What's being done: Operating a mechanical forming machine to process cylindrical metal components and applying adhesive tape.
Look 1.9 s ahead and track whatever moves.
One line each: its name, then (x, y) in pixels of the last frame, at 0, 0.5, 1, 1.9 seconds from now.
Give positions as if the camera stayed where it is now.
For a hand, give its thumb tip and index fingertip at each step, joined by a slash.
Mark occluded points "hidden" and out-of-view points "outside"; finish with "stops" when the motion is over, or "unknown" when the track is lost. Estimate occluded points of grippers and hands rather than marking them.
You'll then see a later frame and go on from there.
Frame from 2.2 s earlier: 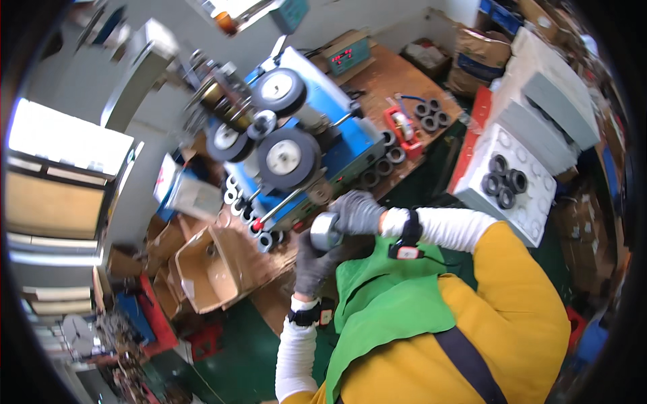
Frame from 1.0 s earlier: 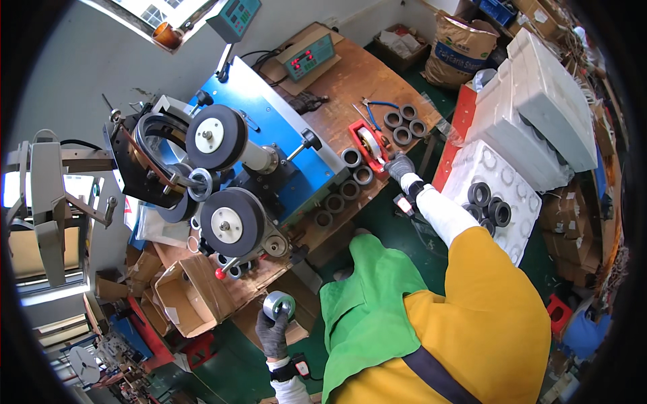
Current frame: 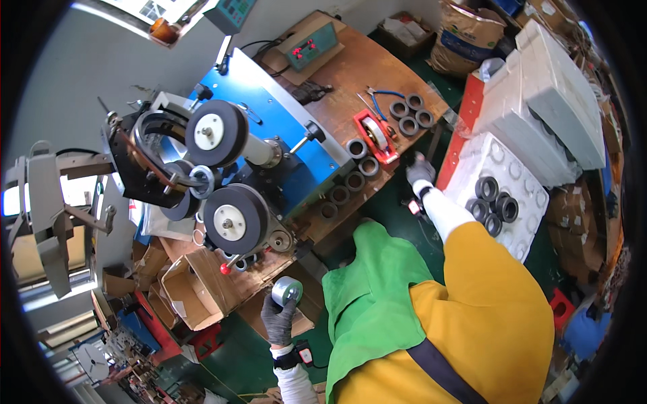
tape-wrapped metal ring: (287, 291) (300, 278) (303, 290) (190, 283)
left hand: (292, 296)/(281, 289) (304, 290)/(293, 277) (309, 302)/(298, 287) (189, 283)/(191, 281)
right hand: (408, 165)/(416, 154) (327, 270)/(305, 245) (316, 278)/(307, 258) (331, 271)/(330, 261)

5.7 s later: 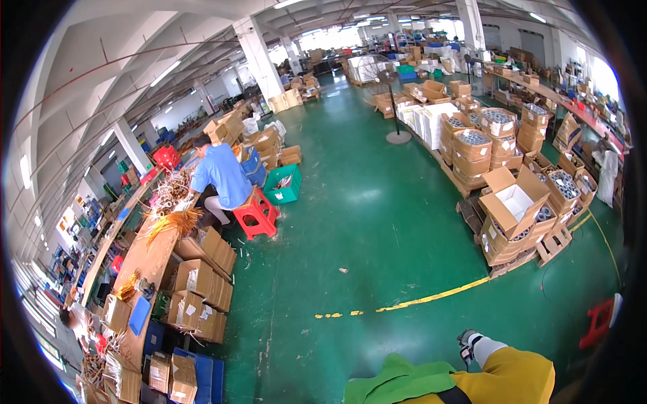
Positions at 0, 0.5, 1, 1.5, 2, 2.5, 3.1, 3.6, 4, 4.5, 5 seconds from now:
right hand: (456, 341)/(456, 340) (440, 337)/(443, 339) (405, 305)/(405, 309) (379, 293)/(383, 293) (302, 291)/(302, 293) (295, 309)/(295, 309) (280, 396)/(281, 392) outside outside stops

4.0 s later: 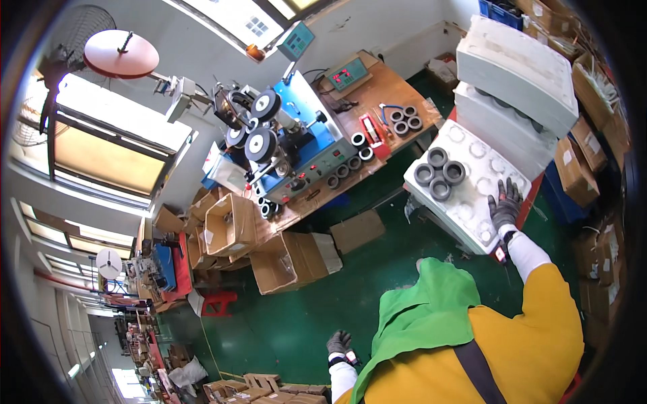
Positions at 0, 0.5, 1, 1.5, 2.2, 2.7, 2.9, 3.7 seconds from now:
left hand: (338, 332)/(340, 331) (350, 333)/(353, 333) (347, 309)/(349, 309) (350, 299)/(356, 300) (360, 306)/(364, 306) stops

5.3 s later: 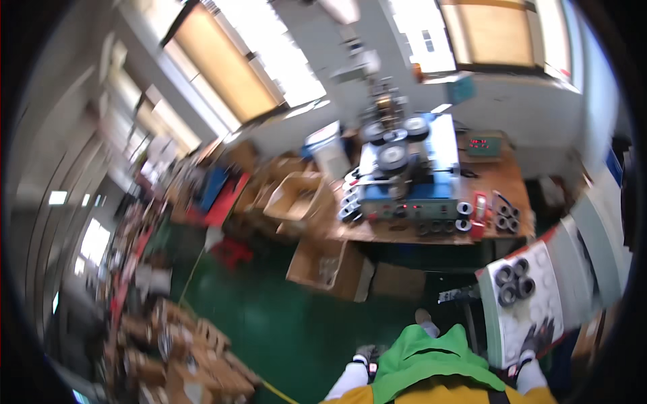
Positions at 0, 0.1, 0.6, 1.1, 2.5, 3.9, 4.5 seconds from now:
left hand: (374, 347)/(376, 348) (376, 345)/(379, 346) (363, 361)/(365, 362) (336, 351)/(339, 350) (335, 292)/(336, 295) (337, 288)/(339, 292) (351, 278)/(352, 280)
right hand: (536, 322)/(548, 313) (536, 325)/(548, 316) (541, 324)/(554, 314) (530, 339)/(536, 338) (504, 292)/(503, 283) (485, 277)/(488, 279) (487, 275)/(489, 277)

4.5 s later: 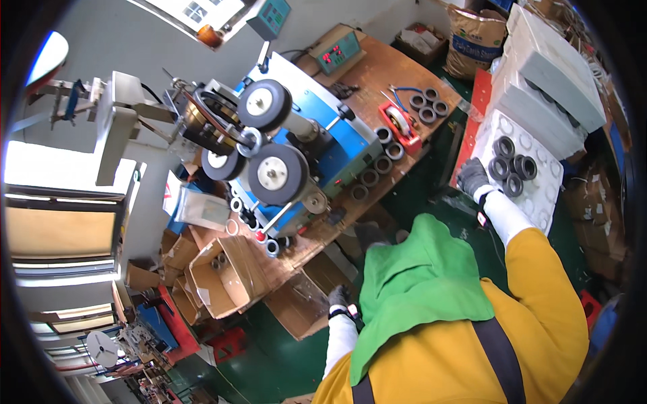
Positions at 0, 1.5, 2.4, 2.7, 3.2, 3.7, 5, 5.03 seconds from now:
left hand: (341, 285)/(342, 284) (353, 226)/(350, 226) (317, 264)/(317, 263) (323, 276)/(326, 276) (305, 236)/(311, 234) (293, 223)/(309, 220) stops

